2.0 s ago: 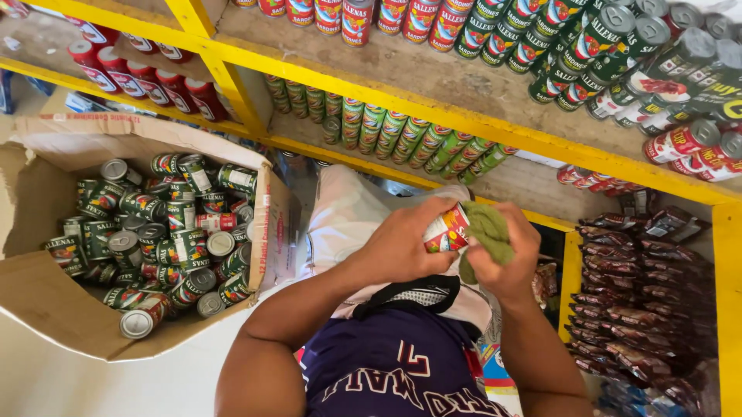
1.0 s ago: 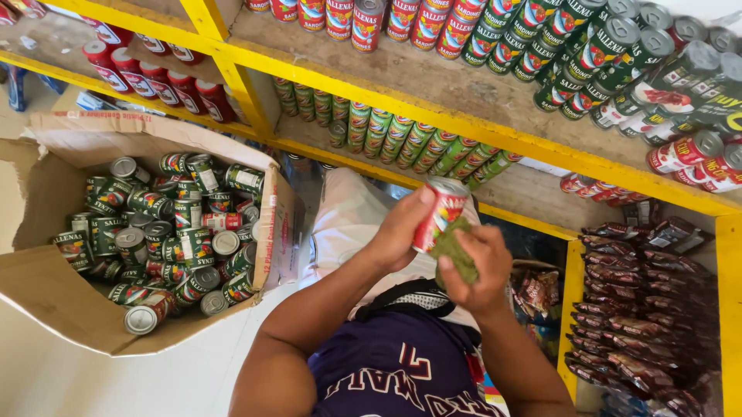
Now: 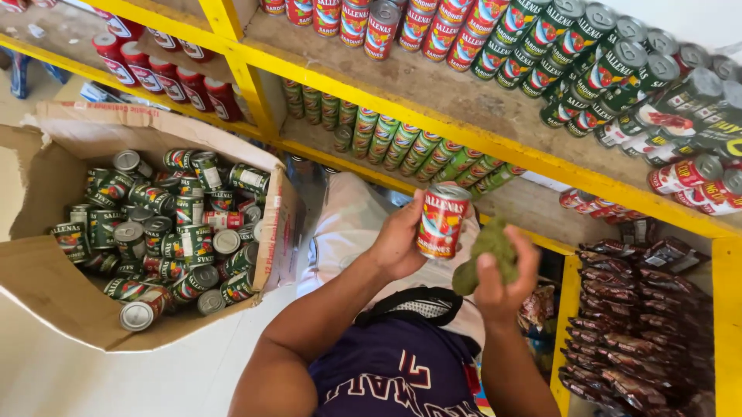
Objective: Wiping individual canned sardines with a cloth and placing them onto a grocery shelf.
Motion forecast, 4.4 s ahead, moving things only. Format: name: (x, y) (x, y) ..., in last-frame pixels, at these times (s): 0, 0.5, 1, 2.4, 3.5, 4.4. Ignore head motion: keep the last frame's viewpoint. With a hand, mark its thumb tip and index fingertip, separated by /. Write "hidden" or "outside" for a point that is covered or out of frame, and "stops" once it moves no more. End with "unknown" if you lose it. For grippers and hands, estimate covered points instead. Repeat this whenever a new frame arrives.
olive green cloth: (487, 257) (473, 233) (472, 235) (473, 242) (463, 241) (503, 221)
left hand: (414, 185)/(452, 191) (427, 193)/(457, 206) (422, 193)/(454, 207) (426, 206)/(448, 192) (429, 196)/(447, 189) (426, 209)/(455, 211)
right hand: (480, 252)/(502, 227) (463, 226)/(473, 200) (461, 235)/(472, 214) (471, 230)/(473, 213) (453, 232)/(471, 219) (501, 229)/(503, 189)

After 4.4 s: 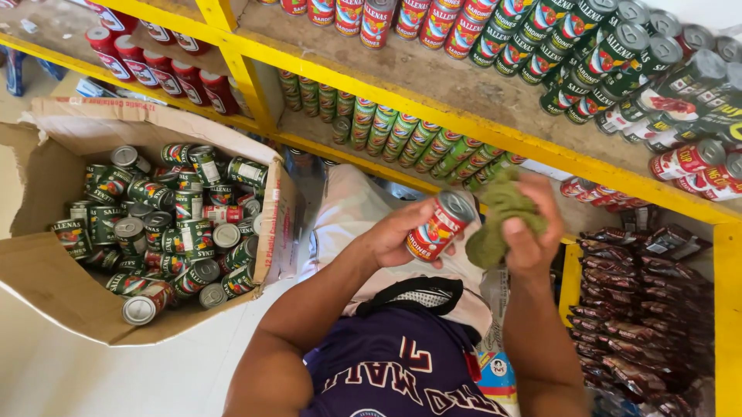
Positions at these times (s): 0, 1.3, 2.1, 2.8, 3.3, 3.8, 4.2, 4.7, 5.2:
red sardine can: (439, 226) (469, 255) (468, 250) (447, 231) (446, 209) (434, 255) (451, 263) (462, 248) (459, 241)
olive green cloth: (502, 218) (491, 264) (498, 256) (479, 238) (483, 243) (461, 272) (473, 285) (485, 267) (486, 257)
left hand: (425, 207)/(454, 209) (463, 280)/(467, 239) (462, 277)/(468, 237) (442, 214)/(450, 200) (449, 212)/(433, 187) (432, 226)/(436, 233) (459, 277)/(456, 250) (473, 270)/(472, 239) (467, 265)/(468, 226)
right hand: (500, 225)/(502, 186) (499, 251)/(481, 233) (507, 250)/(495, 223) (470, 257)/(480, 208) (493, 257)/(522, 214) (439, 287)/(459, 238) (482, 246)/(462, 253) (496, 248)/(475, 227) (492, 250)/(480, 222)

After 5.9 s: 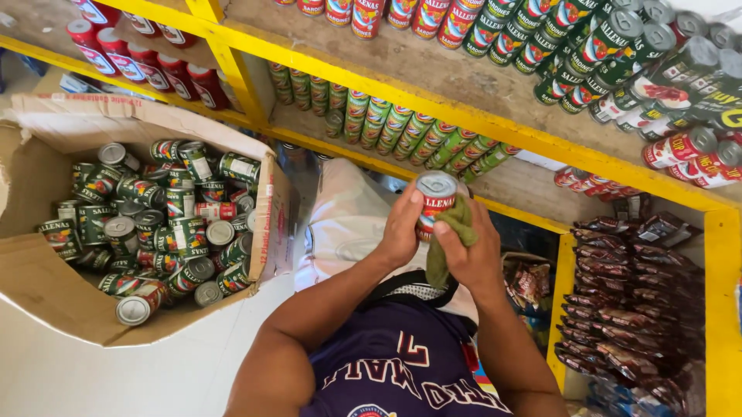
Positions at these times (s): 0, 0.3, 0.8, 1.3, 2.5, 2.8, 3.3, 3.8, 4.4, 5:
red sardine can: (435, 205) (435, 223) (441, 234) (438, 224) (435, 207) (426, 184) (432, 185) (430, 185) (438, 193) (419, 186)
olive green cloth: (450, 235) (464, 221) (491, 208) (468, 256) (506, 236) (463, 253) (467, 215) (454, 231) (477, 225) (472, 237)
left hand: (421, 193)/(438, 174) (424, 199)/(446, 204) (430, 239)/(455, 201) (456, 248)/(452, 196) (434, 196)/(444, 168) (416, 153)/(436, 166) (427, 166)/(431, 168) (422, 175)/(422, 168) (433, 182)/(426, 168) (417, 177)/(413, 154)
right hand: (437, 219)/(451, 195) (454, 202)/(460, 168) (513, 184)/(500, 168) (460, 269)/(464, 232) (510, 221)/(523, 204) (450, 256)/(474, 241) (455, 213)/(472, 198) (446, 222)/(460, 212) (464, 218)/(479, 207) (473, 224)/(484, 213)

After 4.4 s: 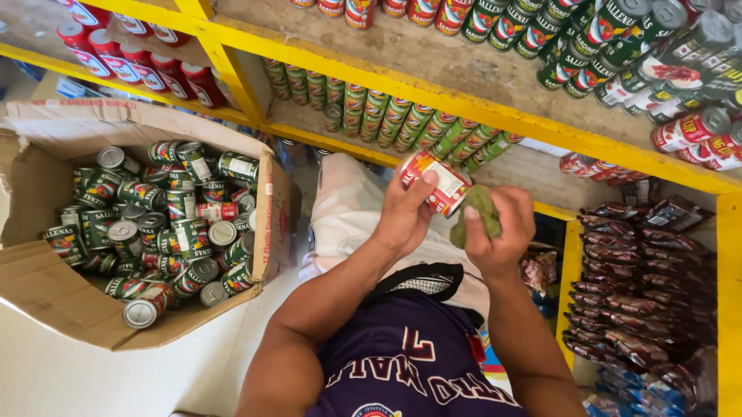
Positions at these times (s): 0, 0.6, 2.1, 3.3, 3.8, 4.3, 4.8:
red sardine can: (435, 184) (415, 178) (429, 208) (441, 233) (430, 209) (434, 224) (437, 218)
olive green cloth: (475, 215) (471, 227) (467, 224) (465, 226) (454, 244) (450, 228) (457, 229)
left hand: (429, 173)/(422, 158) (411, 169)/(407, 145) (403, 179)/(439, 183) (438, 211)/(447, 205) (413, 185)/(434, 179) (429, 206)/(435, 189) (424, 192)/(438, 196)
right hand: (461, 209)/(476, 197) (472, 214)/(483, 202) (499, 193)/(487, 178) (478, 197)/(462, 174) (459, 235)/(469, 203) (466, 213)/(466, 183) (466, 206)/(465, 177)

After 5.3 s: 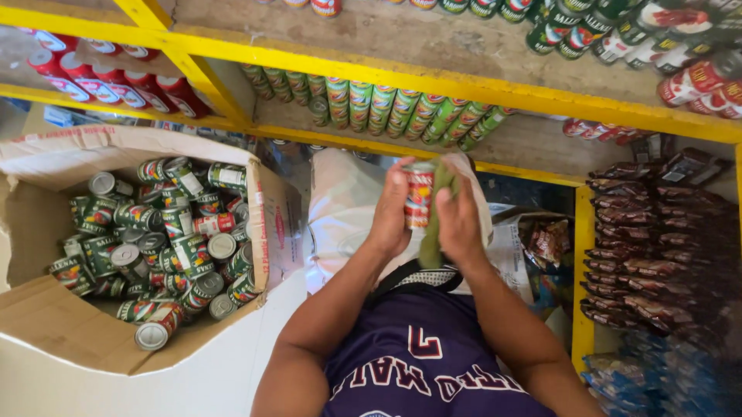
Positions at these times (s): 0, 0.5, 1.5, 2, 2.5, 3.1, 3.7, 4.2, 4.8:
red sardine can: (419, 196) (424, 205) (430, 213) (433, 218) (436, 217) (433, 212) (432, 212) (436, 223) (434, 221)
olive green cloth: (438, 214) (444, 203) (451, 199) (457, 199) (461, 196) (459, 200) (455, 205) (457, 210) (456, 212)
left hand: (395, 172)/(409, 155) (408, 182)/(418, 175) (414, 186)/(433, 187) (420, 185)/(438, 206) (419, 180)/(438, 204) (410, 181)/(440, 170) (427, 186)/(440, 169) (428, 191)/(450, 186) (418, 188)/(442, 190)
right hand: (440, 192)/(442, 161) (448, 182)/(443, 149) (459, 179)/(455, 145) (466, 176)/(462, 141) (473, 172)/(465, 138) (466, 176)/(466, 143) (460, 183)/(456, 149) (459, 186)/(460, 151) (459, 197)/(463, 159)

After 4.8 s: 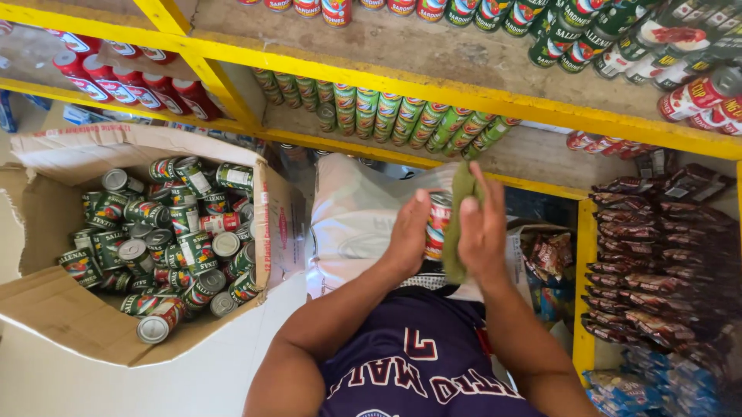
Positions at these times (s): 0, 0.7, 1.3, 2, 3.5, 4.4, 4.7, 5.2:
red sardine can: (438, 227) (413, 201) (427, 219) (422, 208) (413, 201) (429, 232) (428, 215) (424, 205)
olive green cloth: (460, 219) (426, 236) (447, 221) (446, 209) (429, 235) (451, 222) (441, 232) (435, 235)
left hand: (423, 194)/(447, 197) (388, 166)/(416, 181) (412, 182)/(429, 201) (395, 165)/(423, 175) (389, 171)/(409, 170) (438, 214)/(441, 206) (420, 190)/(433, 177) (408, 184)/(422, 184)
right hand: (464, 203)/(469, 167) (427, 225)/(440, 187) (445, 201)/(452, 165) (456, 187)/(450, 159) (428, 217)/(435, 185) (455, 202)/(449, 171) (441, 215)/(445, 185) (436, 217)/(443, 181)

